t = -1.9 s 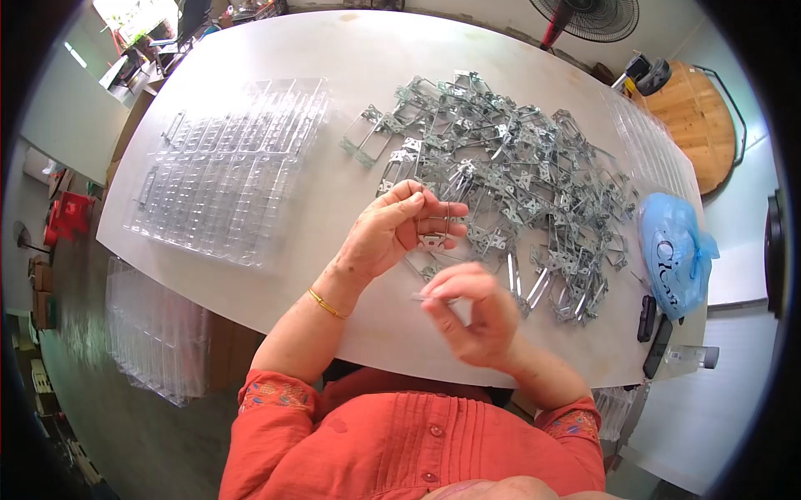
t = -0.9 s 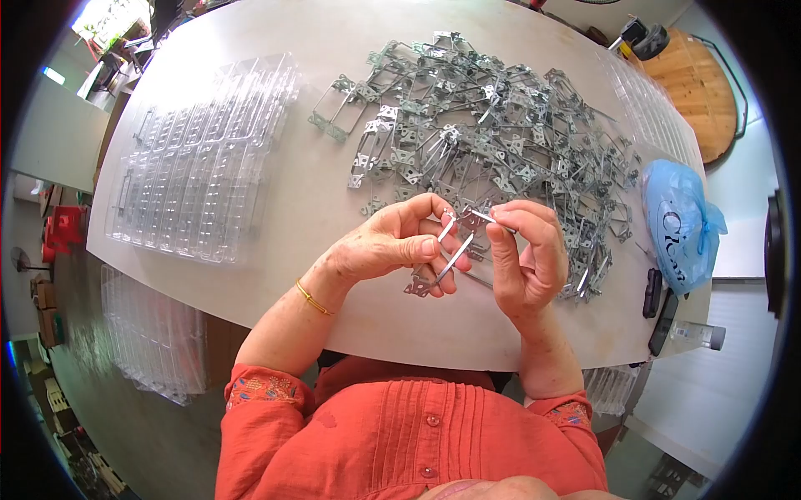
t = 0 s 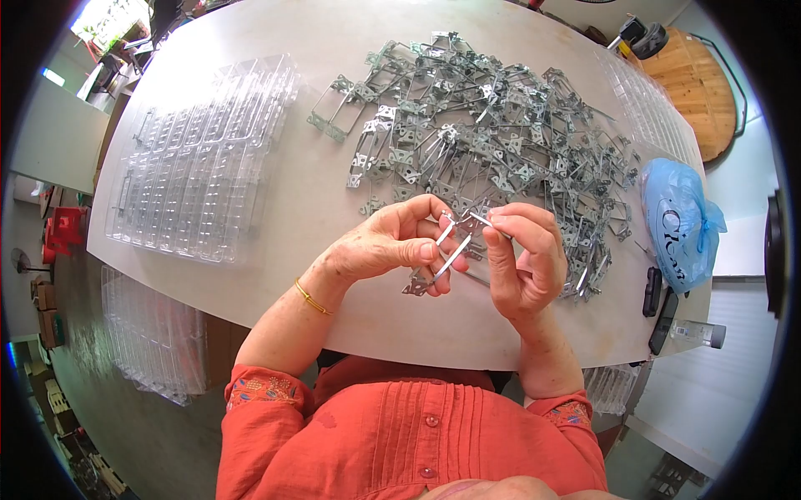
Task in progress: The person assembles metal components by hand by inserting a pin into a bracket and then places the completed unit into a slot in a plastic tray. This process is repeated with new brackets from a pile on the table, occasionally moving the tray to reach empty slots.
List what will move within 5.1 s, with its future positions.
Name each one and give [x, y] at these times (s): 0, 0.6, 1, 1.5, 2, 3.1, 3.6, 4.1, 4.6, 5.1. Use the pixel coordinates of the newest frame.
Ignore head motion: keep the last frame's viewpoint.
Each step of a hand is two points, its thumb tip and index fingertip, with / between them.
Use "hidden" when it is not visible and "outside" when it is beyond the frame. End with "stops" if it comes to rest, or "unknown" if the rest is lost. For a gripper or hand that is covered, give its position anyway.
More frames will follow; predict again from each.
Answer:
metal hinge bracket: [443, 250] [444, 252] [443, 258] [438, 280] [424, 287] [438, 236] [446, 244] [449, 265] [447, 284] [434, 245]
small metal pin: [481, 220] [479, 222] [472, 232] [460, 257] [471, 230] [478, 215] [483, 219] [486, 230] [488, 240] [473, 223]
left hand: [434, 245]/[453, 222] [434, 250]/[454, 226] [440, 258]/[452, 237] [426, 275]/[449, 258] [397, 292]/[443, 266] [424, 246]/[436, 202] [439, 260]/[440, 213] [445, 280]/[446, 232] [444, 306]/[454, 263] [425, 234]/[438, 220]
right hand: [486, 230]/[500, 222] [486, 230]/[498, 224] [472, 243]/[486, 226] [486, 249]/[487, 237] [482, 223]/[474, 216] [491, 226]/[488, 215] [487, 227]/[485, 209] [488, 227]/[479, 249] [487, 217]/[484, 230] [487, 232]/[498, 221]

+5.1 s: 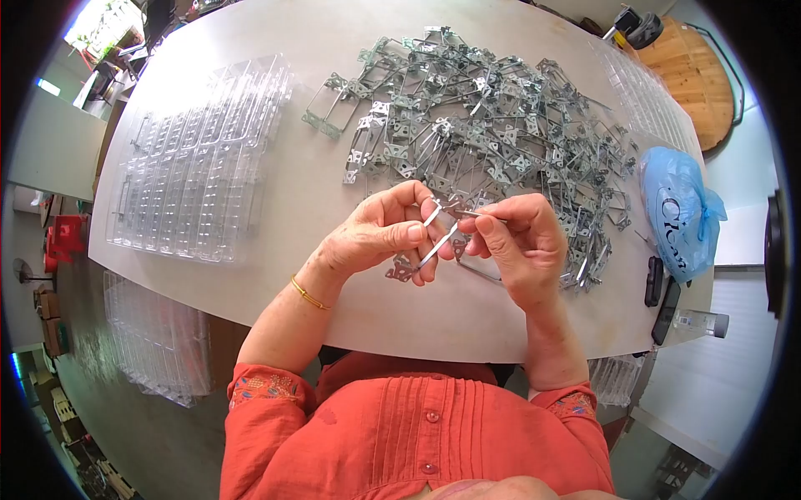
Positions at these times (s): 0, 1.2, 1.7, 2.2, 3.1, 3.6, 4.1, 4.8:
metal hinge bracket: [429, 237] [416, 194] [434, 199] [439, 207] [441, 210] [440, 216] [445, 239] [437, 203]
small metal pin: [468, 214] [442, 219] [461, 203] [466, 204] [480, 205] [473, 196] [480, 198] [491, 201]
left hand: [420, 227]/[433, 212] [402, 205]/[411, 151] [410, 202]/[425, 178] [413, 189]/[416, 208] [431, 215]/[427, 225] [441, 231]/[426, 236] [445, 253]/[429, 256] [407, 192]/[407, 207]
right hand: [482, 223]/[492, 211] [461, 215]/[454, 218] [476, 211]/[482, 206] [483, 211]/[491, 205] [488, 209]/[497, 204] [484, 207]/[473, 202] [510, 197]/[508, 199] [490, 209]/[500, 199]

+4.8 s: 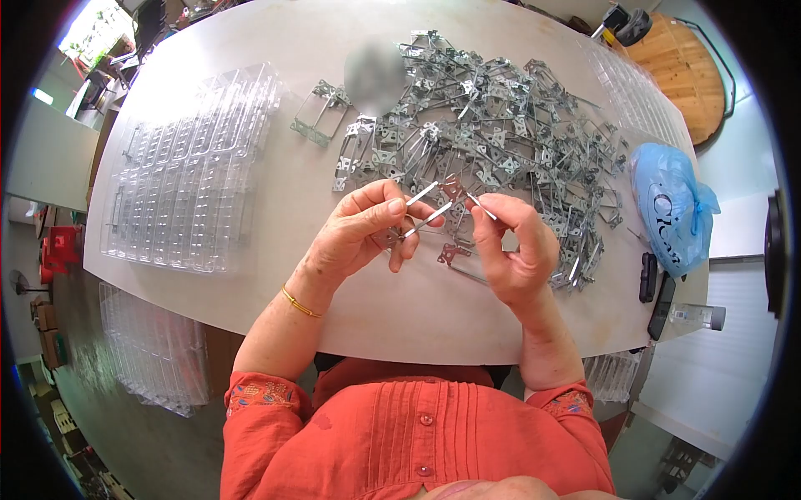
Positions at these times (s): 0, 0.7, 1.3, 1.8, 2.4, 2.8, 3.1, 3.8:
metal hinge bracket: [425, 209] [425, 232] [414, 212] [434, 220] [438, 214] [441, 203] [443, 197] [438, 208]
small metal pin: [479, 205] [473, 237] [466, 210] [464, 215] [477, 195] [483, 188] [485, 190] [488, 198]
left hand: [395, 199]/[395, 214] [389, 216]/[387, 236] [386, 202]/[382, 224] [417, 229]/[407, 242] [431, 236]/[415, 238] [416, 219]/[413, 186] [403, 207]/[403, 185] [423, 217]/[419, 193]
right hand: [478, 213]/[488, 203] [472, 227]/[479, 216] [472, 219]/[478, 209] [472, 221]/[476, 223] [485, 207]/[480, 202] [481, 204]/[481, 199] [486, 203]/[489, 197] [486, 211]/[489, 203]

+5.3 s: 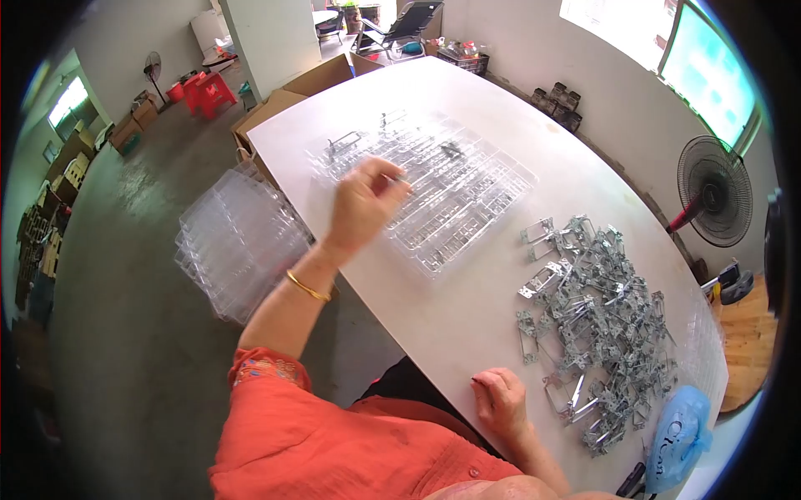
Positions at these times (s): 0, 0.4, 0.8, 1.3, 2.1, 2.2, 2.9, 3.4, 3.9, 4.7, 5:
metal hinge bracket: [429, 162] [347, 143] [353, 146] [352, 142] [346, 146] stops
left hand: [405, 188]/[399, 177] [333, 150]/[327, 148] [341, 155]/[338, 152] [345, 153]/[339, 151] [370, 140]/[369, 139] [411, 155]/[413, 153] [565, 329]/[566, 326] [555, 309]/[555, 305] [551, 290]/[556, 289] [535, 313]/[543, 308] [543, 305]/[542, 300]
right hand: [477, 384]/[480, 379] [442, 375]/[443, 370] [443, 377]/[445, 371] [445, 374]/[447, 367] [447, 375]/[449, 368] [444, 377]/[448, 369] [487, 388]/[489, 380] [489, 389]/[495, 379] [494, 387]/[500, 381] [496, 389]/[504, 385] [496, 390]/[504, 386]

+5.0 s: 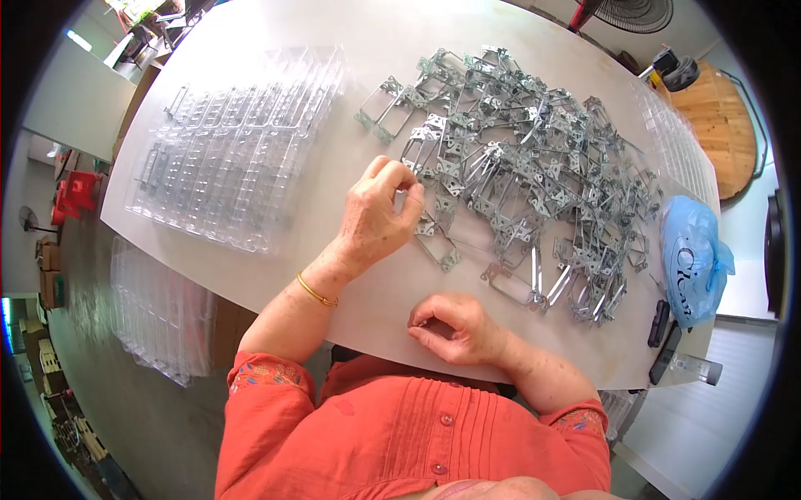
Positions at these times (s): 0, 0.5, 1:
left hand: [420, 197]/[415, 191] [390, 166]/[385, 148] [373, 109]/[359, 93]

